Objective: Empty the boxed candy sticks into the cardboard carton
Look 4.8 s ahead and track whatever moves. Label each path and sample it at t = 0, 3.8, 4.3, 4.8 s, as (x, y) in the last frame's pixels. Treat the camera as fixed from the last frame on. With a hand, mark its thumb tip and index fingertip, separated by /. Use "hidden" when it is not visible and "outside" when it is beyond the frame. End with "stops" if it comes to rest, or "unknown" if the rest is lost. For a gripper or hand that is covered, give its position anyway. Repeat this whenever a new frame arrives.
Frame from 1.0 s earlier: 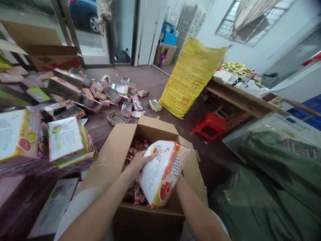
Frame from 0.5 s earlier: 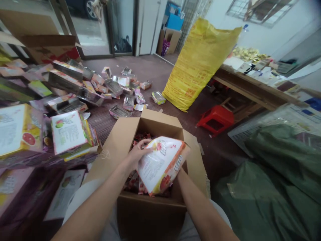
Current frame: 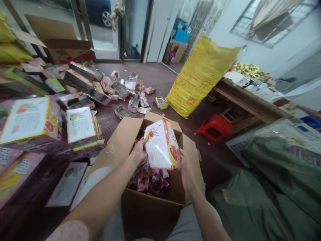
green guava candy box: hidden (91, 181) (88, 184) (56, 178)
left hand: (151, 137)/(151, 133) (100, 187)/(82, 184) (93, 191)/(80, 185) (43, 185)/(41, 167)

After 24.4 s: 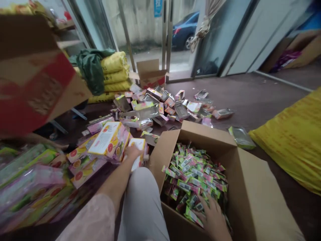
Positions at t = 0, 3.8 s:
pink and yellow grapefruit candy box: (109, 141) (186, 172)
left hand: (147, 146)/(134, 143) (184, 170)/(187, 162)

